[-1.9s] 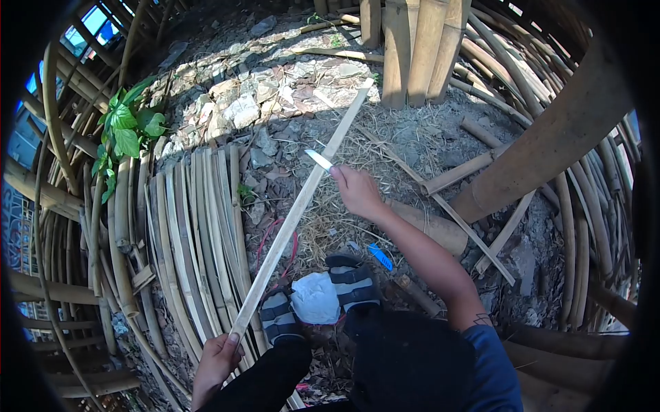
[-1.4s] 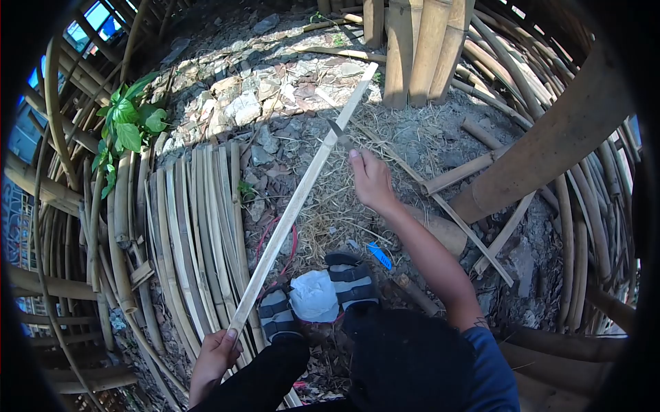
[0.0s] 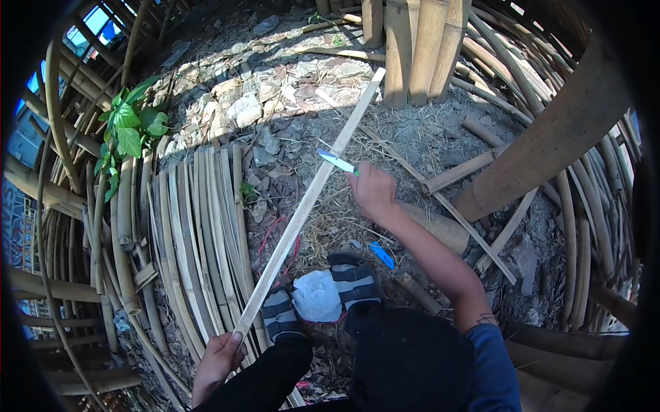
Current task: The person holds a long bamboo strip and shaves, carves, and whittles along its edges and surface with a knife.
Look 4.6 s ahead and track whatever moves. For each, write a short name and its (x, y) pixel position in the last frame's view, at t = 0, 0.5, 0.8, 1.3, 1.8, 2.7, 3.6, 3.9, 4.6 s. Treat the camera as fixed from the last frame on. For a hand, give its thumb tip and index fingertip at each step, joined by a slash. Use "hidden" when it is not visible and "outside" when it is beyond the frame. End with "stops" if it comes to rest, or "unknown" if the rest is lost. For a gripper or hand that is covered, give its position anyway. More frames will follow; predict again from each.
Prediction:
long bamboo strip: (293, 228) (291, 226) (289, 222) (273, 228) (271, 234) (265, 236) (270, 237) (269, 237) (276, 234)
green-handled knife: (345, 166) (325, 198) (312, 230) (266, 297) (258, 298) (263, 302) (266, 292) (273, 273) (280, 263)
left hand: (237, 332)/(245, 352) (237, 330)/(245, 349) (238, 328)/(246, 347) (241, 303)/(257, 314) (240, 306)/(252, 325) (237, 306)/(248, 328) (239, 308)/(251, 331) stops
right hand: (347, 174)/(361, 174) (330, 204)/(345, 201) (317, 236)/(334, 231) (264, 301)/(273, 313) (261, 296)/(278, 314) (267, 302)/(284, 316) (271, 294)/(289, 309) (278, 275)/(295, 293) (285, 264)/(301, 283)

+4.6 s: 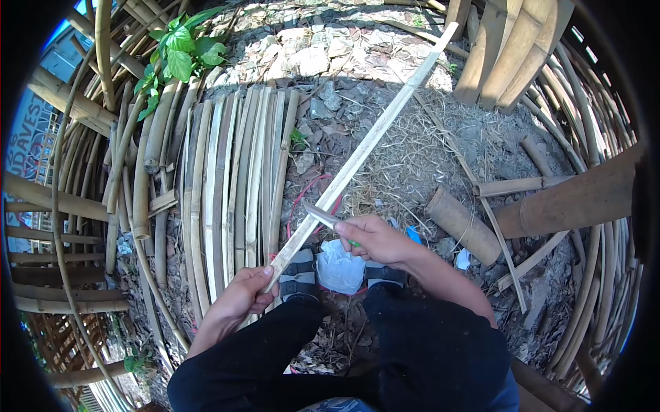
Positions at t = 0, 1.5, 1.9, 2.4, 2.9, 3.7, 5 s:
green-handled knife: (332, 221) (321, 247) (346, 206) (334, 217) (323, 231) (315, 247) (324, 247)
right hand: (338, 224)/(348, 249) (327, 248)/(342, 269) (355, 209)/(363, 237) (341, 217)/(351, 244) (331, 233)/(344, 255) (322, 251)/(337, 273) (334, 239)/(347, 264)

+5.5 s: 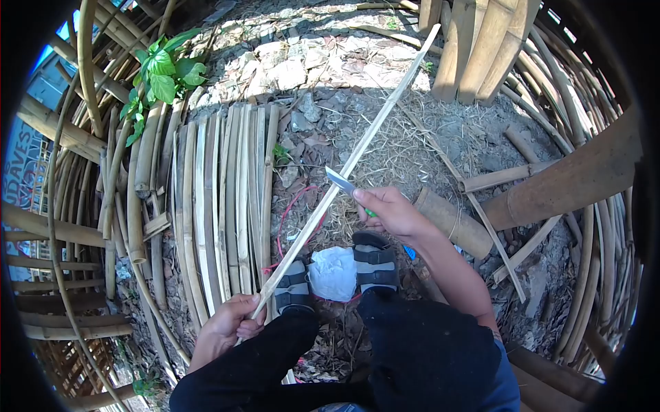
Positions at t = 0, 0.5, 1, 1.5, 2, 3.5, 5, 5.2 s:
long bamboo strip: (320, 211) (322, 207) (325, 208) (330, 210) (330, 211) (332, 210) (299, 214) (296, 217)
green-handled knife: (349, 187) (332, 220) (361, 178) (384, 157) (387, 155) (417, 148) (280, 257) (298, 232)
left hand: (257, 294)/(257, 321) (259, 294)/(256, 322) (259, 294)/(257, 323) (262, 297)/(260, 324) (262, 298)/(261, 324) (263, 296)/(265, 319) (263, 274)/(264, 283) (258, 277)/(260, 278)
right hand: (355, 189)/(362, 217) (339, 219)/(353, 247) (366, 180)/(377, 209) (387, 161)/(395, 191) (391, 153)/(398, 182) (416, 153)/(412, 171) (284, 254)/(303, 277) (301, 233)/(314, 259)

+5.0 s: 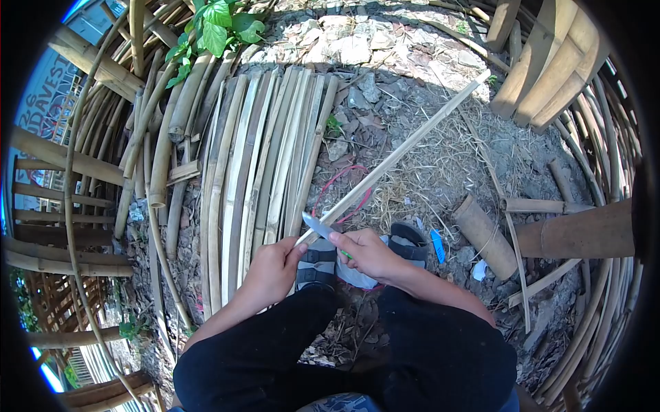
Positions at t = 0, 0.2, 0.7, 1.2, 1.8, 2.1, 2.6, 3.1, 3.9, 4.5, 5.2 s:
long bamboo strip: (358, 191) (352, 193) (360, 192) (365, 196) (366, 201) (364, 201) (356, 202) (361, 200) (362, 205) stops
green-handled knife: (327, 232) (350, 210) (324, 238) (323, 243) (326, 241) (330, 236) (347, 219) (326, 235) (338, 232) (326, 242) (340, 235)
left hand: (305, 245)/(301, 255) (298, 248)/(298, 249) (303, 250)/(301, 248) (305, 253)/(299, 258) (306, 254)/(298, 265) (307, 253)/(299, 262) (301, 254)/(296, 263) (308, 250)/(305, 250) (310, 249)/(306, 253) (304, 253)/(298, 240) (307, 259)/(302, 245)
right hand: (334, 229)/(345, 258) (354, 211)/(360, 241) (329, 235)/(343, 265) (329, 239)/(347, 268) (331, 238)/(347, 268) (335, 232)/(350, 263) (350, 219)/(358, 248) (330, 232)/(345, 262) (343, 229)/(355, 259) (330, 241)/(346, 269) (348, 230)/(356, 260)

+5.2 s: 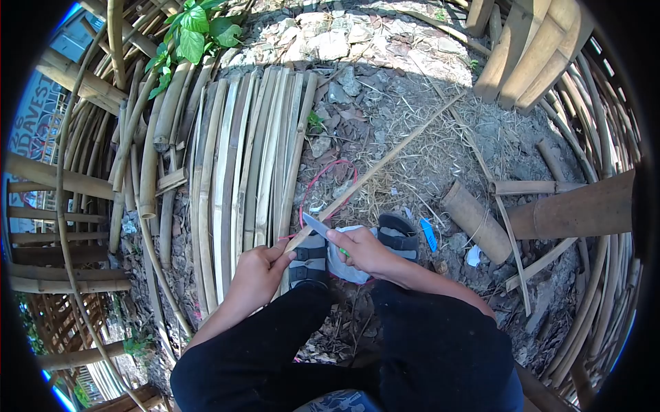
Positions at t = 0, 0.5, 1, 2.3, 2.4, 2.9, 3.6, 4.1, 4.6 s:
long bamboo strip: (341, 200) (343, 196) (344, 199) (345, 197) (343, 199) (345, 197) (352, 190) (347, 193) (342, 189)
green-handled knife: (325, 231) (318, 233) (321, 233) (332, 219) (348, 203) (368, 185) (394, 165) (417, 149) (411, 165)
left hand: (294, 256)/(288, 243) (292, 256)/(284, 242) (294, 256)/(286, 242) (292, 255)/(290, 244) (290, 257)/(288, 244) (289, 257)/(289, 248) (288, 257)/(283, 258) (280, 266)/(276, 258) (271, 267)/(262, 245)
right hand: (333, 224)/(344, 254) (322, 230)/(341, 257) (326, 231)/(342, 258) (339, 215)/(354, 243) (350, 203)/(361, 233) (374, 184)/(380, 215) (399, 165)/(403, 192) (419, 149)/(421, 172) (409, 172)/(408, 182)

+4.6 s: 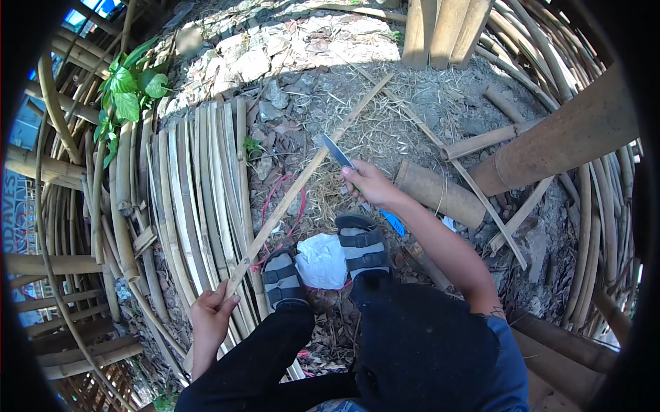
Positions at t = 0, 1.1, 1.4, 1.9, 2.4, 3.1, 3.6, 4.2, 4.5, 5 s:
green-handled knife: (344, 162) (359, 133) (348, 147) (354, 139) (351, 139) (342, 145) (335, 150) (354, 131) (357, 135) (356, 143)
left hand: (238, 300)/(225, 282) (221, 285)/(212, 283) (219, 286)/(211, 281) (223, 288)/(212, 279) (224, 286)/(216, 280) (225, 287)/(216, 296) (220, 282)/(213, 287) (221, 281)/(213, 280) stops
right hand: (343, 169)/(346, 179) (364, 136)/(369, 143) (354, 149)/(357, 160) (360, 140)/(363, 158) (358, 139)/(360, 159) (348, 147)/(349, 169) (336, 158)/(340, 179) (359, 135)/(357, 152) (361, 140)/(359, 155) (359, 144)/(360, 166)

